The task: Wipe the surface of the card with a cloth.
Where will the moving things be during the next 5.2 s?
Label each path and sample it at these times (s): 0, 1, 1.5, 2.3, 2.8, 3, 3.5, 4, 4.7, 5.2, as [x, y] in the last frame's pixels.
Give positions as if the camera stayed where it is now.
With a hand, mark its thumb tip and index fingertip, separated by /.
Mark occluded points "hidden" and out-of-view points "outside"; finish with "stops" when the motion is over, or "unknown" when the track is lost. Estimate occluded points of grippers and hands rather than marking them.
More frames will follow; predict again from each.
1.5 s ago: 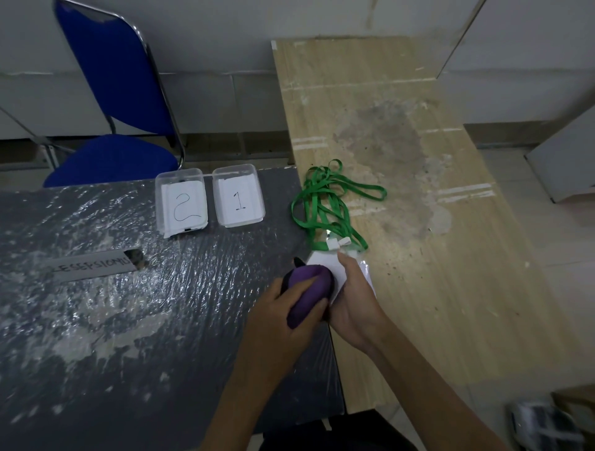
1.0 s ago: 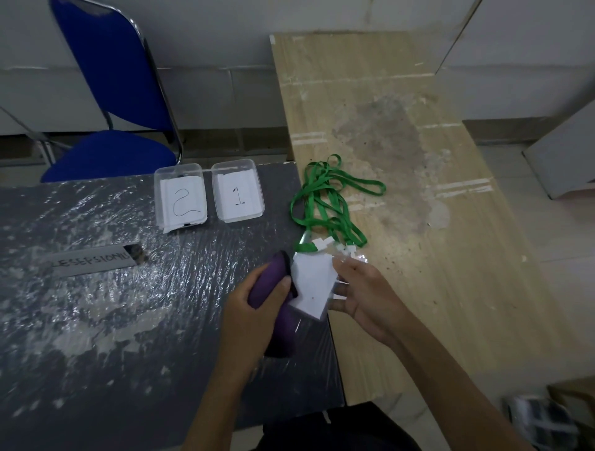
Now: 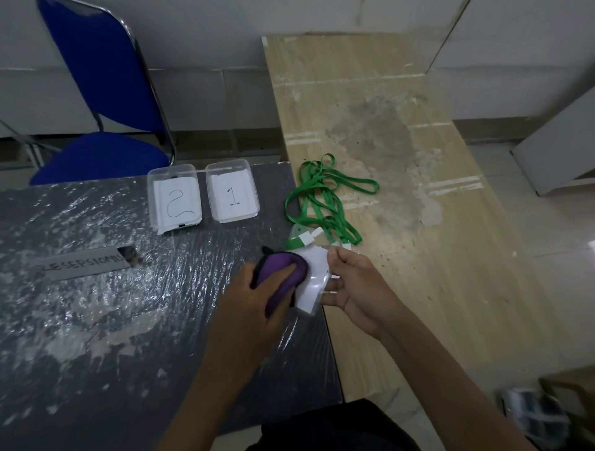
purple cloth with black trim: [280, 277] [270, 288] [249, 339] [218, 344] [231, 323] [230, 301] [227, 304] [309, 309] [324, 304] [310, 271]
card marked 2 on green lanyard: [312, 277] [296, 286] [275, 309] [252, 310] [274, 316] [270, 305] [259, 303] [261, 304] [261, 304] hidden
card marked 1 on green lanyard: [351, 278] [351, 278] [351, 278] [351, 278] [351, 278] [351, 278] [351, 278] [342, 281] [346, 278] [324, 289]
left hand: [291, 293]/[292, 266] [284, 293]/[280, 269] [254, 312]/[258, 288] [220, 288]/[242, 306] [255, 285]/[259, 285] [246, 267]/[242, 255] [238, 284]/[231, 273] [316, 282]/[310, 287] [322, 279]/[310, 285] [315, 268]/[309, 256]
right hand: [325, 252]/[305, 257] [299, 270]/[282, 280] [281, 285]/[274, 303] [260, 306]/[258, 307] [282, 309]/[283, 311] [281, 300]/[283, 304] [269, 300]/[277, 296] [356, 271]/[366, 271] [361, 264]/[362, 268] [344, 265]/[338, 274]

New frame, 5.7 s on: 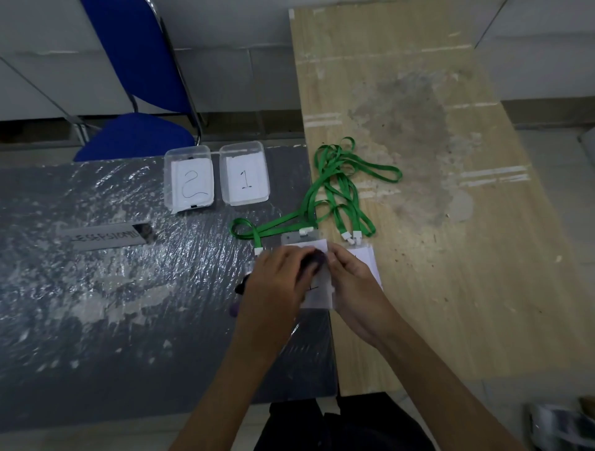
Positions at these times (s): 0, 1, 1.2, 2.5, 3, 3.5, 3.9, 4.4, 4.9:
purple cloth with black trim: [309, 263] [306, 250] [306, 270] [302, 255] [275, 286] [295, 314] [318, 283] [295, 304] [303, 258]
card marked 1 on green lanyard: [314, 274] [325, 264] [323, 261] [314, 266] [323, 268] [329, 268] [335, 255] [337, 268] [325, 269]
left hand: [311, 262]/[308, 250] [307, 248]/[309, 232] [309, 272]/[315, 256] [298, 258]/[304, 237] [276, 249]/[279, 242] [311, 273]/[306, 273] [324, 279]/[329, 266] [271, 245]/[279, 245] [312, 238]/[309, 231]
right hand: [328, 255]/[309, 254] [345, 248]/[331, 233] [346, 245]/[333, 230] [332, 247]/[315, 234] [346, 251]/[330, 237] [333, 249]/[334, 240] [326, 246]/[321, 253] [359, 251]/[344, 250] [337, 245]/[316, 249]

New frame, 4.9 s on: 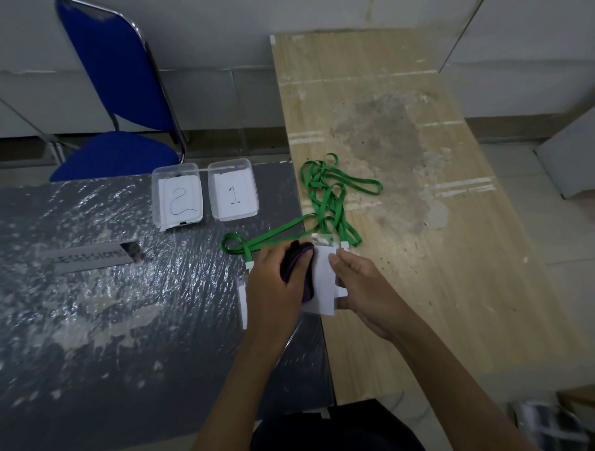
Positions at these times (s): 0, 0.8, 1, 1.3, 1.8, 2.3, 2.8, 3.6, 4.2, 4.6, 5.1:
purple cloth with black trim: [298, 268] [316, 308] [291, 267] [308, 245] [323, 302] [277, 307] [247, 302] [256, 280] [193, 317] [220, 310] [226, 324]
card marked 1 on green lanyard: [319, 278] [320, 271] [311, 282] [318, 282] [320, 264] [306, 271] [291, 284] [276, 300] [267, 314] [257, 314] [246, 308]
left hand: [306, 248]/[303, 242] [317, 308]/[328, 288] [297, 264]/[300, 250] [314, 242]/[314, 227] [324, 303]/[339, 284] [280, 307]/[287, 289] [250, 283]/[247, 274] [262, 262]/[263, 260] [202, 308]/[200, 307] [214, 300]/[219, 299] [244, 297]/[240, 289]
right hand: [329, 254]/[310, 260] [333, 258]/[317, 259] [326, 261]/[308, 262] [327, 259]/[307, 264] [339, 254]/[319, 254] [325, 254]/[308, 253] [310, 266]/[292, 265] [287, 281]/[267, 284] [273, 294]/[261, 304] [261, 295]/[265, 315] [249, 298]/[241, 289]

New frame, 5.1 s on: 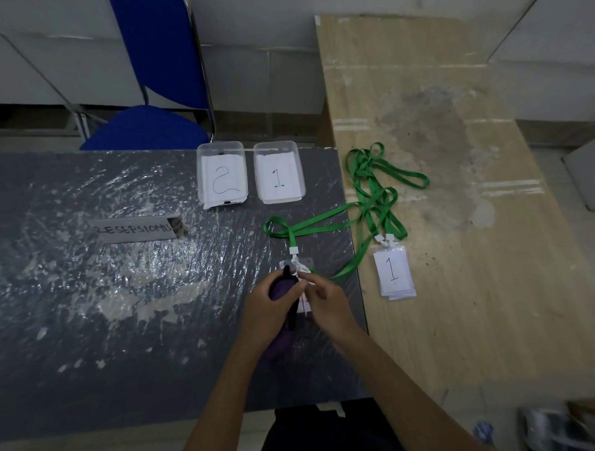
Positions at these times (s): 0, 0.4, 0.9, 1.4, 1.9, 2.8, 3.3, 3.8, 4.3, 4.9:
purple cloth with black trim: [284, 307] [265, 322] [234, 309] [237, 318] [238, 324] [276, 285] [283, 277] [273, 271] [297, 283] [375, 268]
card marked 1 on green lanyard: [302, 293] [304, 289] [297, 287] [300, 285] [301, 287] [303, 295] [306, 291] [301, 283] [309, 281] [309, 281]
left hand: [303, 281]/[298, 273] [287, 271]/[287, 264] [285, 264]/[277, 256] [288, 265]/[277, 266] [287, 268]/[274, 260] [295, 278]/[293, 275] [300, 274]/[297, 268] [287, 266]/[276, 262] [313, 280]/[306, 277] [385, 257]/[379, 266]
right hand: [303, 282]/[294, 273] [305, 282]/[314, 269] [305, 279]/[313, 276] [308, 235]/[312, 242] [289, 223]/[299, 224] [318, 265]/[312, 258] [314, 246]/[313, 248] [292, 238]/[293, 237] [357, 244]/[355, 237] [406, 263]/[406, 257]

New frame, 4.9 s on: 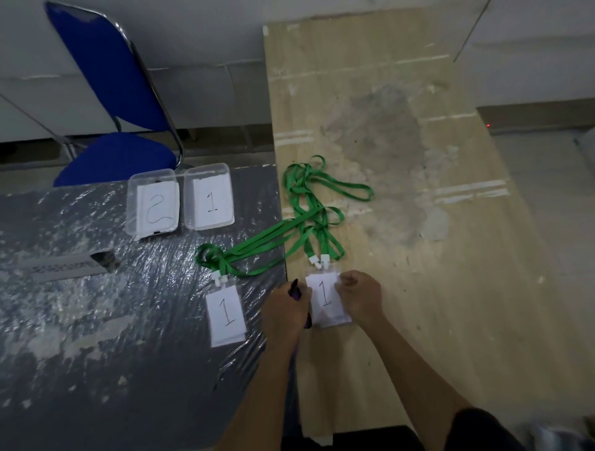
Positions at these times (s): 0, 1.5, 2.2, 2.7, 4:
purple cloth with black trim: [297, 296] [202, 311] [218, 296] [232, 333] [198, 337]
card marked 1 on green lanyard: [326, 298] [236, 323] [246, 309] [244, 283] [233, 295]
left hand: [307, 283]/[304, 293] [203, 307]/[207, 292] [215, 293]/[220, 269] [224, 338]/[243, 311] [197, 335]/[209, 307]
right hand: [338, 286]/[341, 279] [237, 300]/[220, 304] [252, 288]/[231, 286] [257, 267]/[236, 264] [240, 281]/[219, 278]

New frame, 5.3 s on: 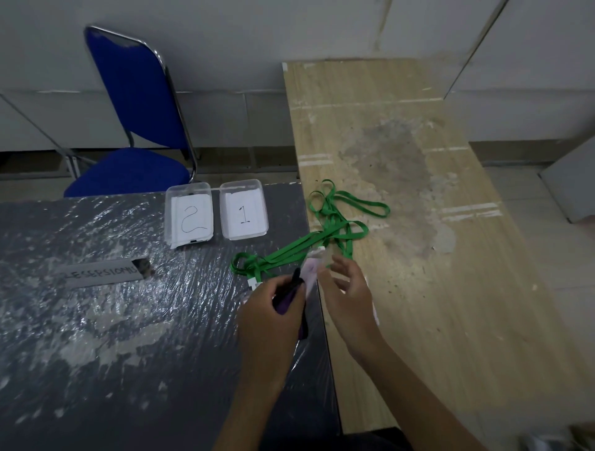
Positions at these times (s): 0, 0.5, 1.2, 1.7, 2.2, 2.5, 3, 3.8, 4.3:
purple cloth with black trim: [291, 299] [296, 314] [297, 290] [292, 293] [269, 294] [270, 296] [163, 304] [311, 324] [297, 331]
card marked 1 on green lanyard: [313, 270] [316, 274] [312, 319] [310, 319] [306, 317] [304, 323] [303, 347] [313, 309] [321, 304]
left hand: [305, 288]/[301, 280] [291, 295]/[290, 300] [302, 281]/[300, 269] [301, 285]/[297, 273] [266, 277]/[283, 262] [294, 301]/[287, 279] [270, 288]/[271, 287] [319, 324]/[323, 310] [304, 332]/[314, 316]
right hand: [319, 263]/[326, 255] [339, 266]/[325, 267] [320, 286]/[304, 294] [322, 287]/[305, 298] [316, 286]/[306, 294] [309, 290]/[310, 305] [307, 317]/[289, 310] [328, 290]/[310, 295] [339, 284]/[322, 290]

